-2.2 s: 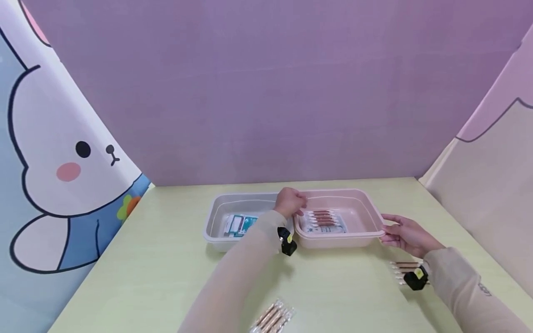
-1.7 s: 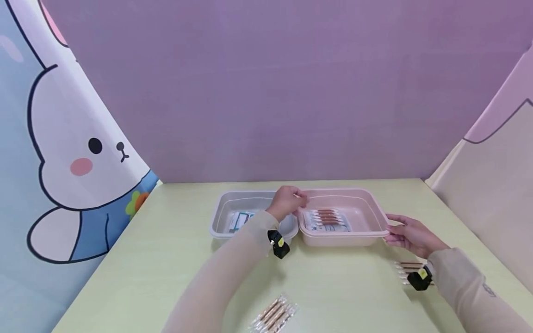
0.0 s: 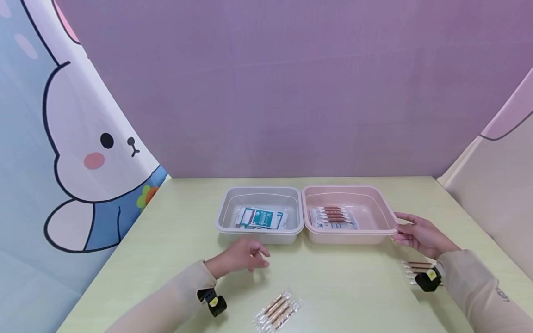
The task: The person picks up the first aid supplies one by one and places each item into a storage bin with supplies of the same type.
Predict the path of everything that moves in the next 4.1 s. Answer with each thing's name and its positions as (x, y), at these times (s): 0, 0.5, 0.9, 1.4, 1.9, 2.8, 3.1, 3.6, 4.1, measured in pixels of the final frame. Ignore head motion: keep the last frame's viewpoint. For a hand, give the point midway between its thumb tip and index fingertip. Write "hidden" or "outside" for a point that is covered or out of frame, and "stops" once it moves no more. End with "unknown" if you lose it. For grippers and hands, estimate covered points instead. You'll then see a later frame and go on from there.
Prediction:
clear packet of brown cotton swabs: (277, 312) (277, 312) (277, 312) (276, 310) (275, 301) (277, 271) (274, 260) (268, 221) (281, 204)
left hand: (268, 262) (267, 291) (266, 304) (259, 308) (258, 301) (267, 265) (264, 253) (257, 217) (268, 200)

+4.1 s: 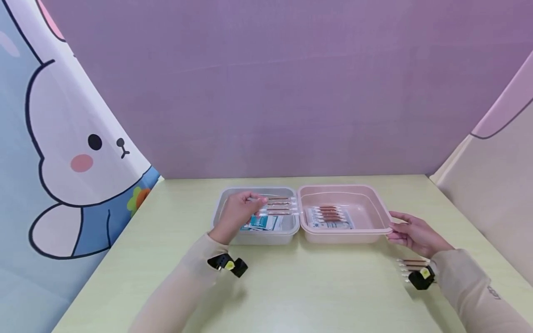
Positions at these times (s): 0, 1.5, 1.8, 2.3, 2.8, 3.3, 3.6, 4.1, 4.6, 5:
clear packet of brown cotton swabs: (278, 205) (316, 188) (315, 189) (319, 189) (327, 190) (326, 194) (324, 205) (333, 214) stops
left hand: (265, 201) (301, 186) (302, 187) (307, 187) (317, 186) (317, 191) (315, 194) (311, 195) (311, 212) (308, 231)
right hand: (388, 220) (385, 220) (384, 220) (384, 220) (384, 219) (383, 220) (385, 221) (385, 220) (387, 221) (403, 230)

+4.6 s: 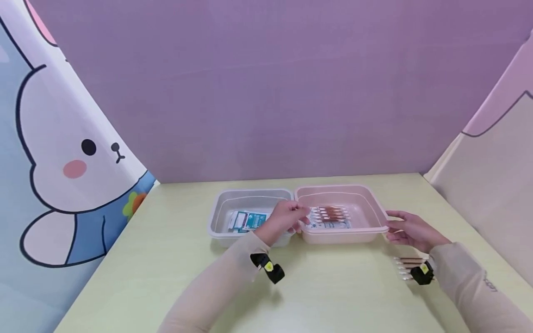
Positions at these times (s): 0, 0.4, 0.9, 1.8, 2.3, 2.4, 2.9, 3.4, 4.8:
clear packet of brown cotton swabs: (412, 268) (412, 268) (412, 268) (412, 268) (413, 265) (413, 265) (404, 259) (407, 252) (413, 218)
left hand: (309, 213) (307, 232) (309, 246) (310, 237) (312, 234) stops
right hand: (385, 219) (400, 228) (411, 242) (415, 261) (412, 261) (411, 262) (406, 258) (407, 249) (413, 213)

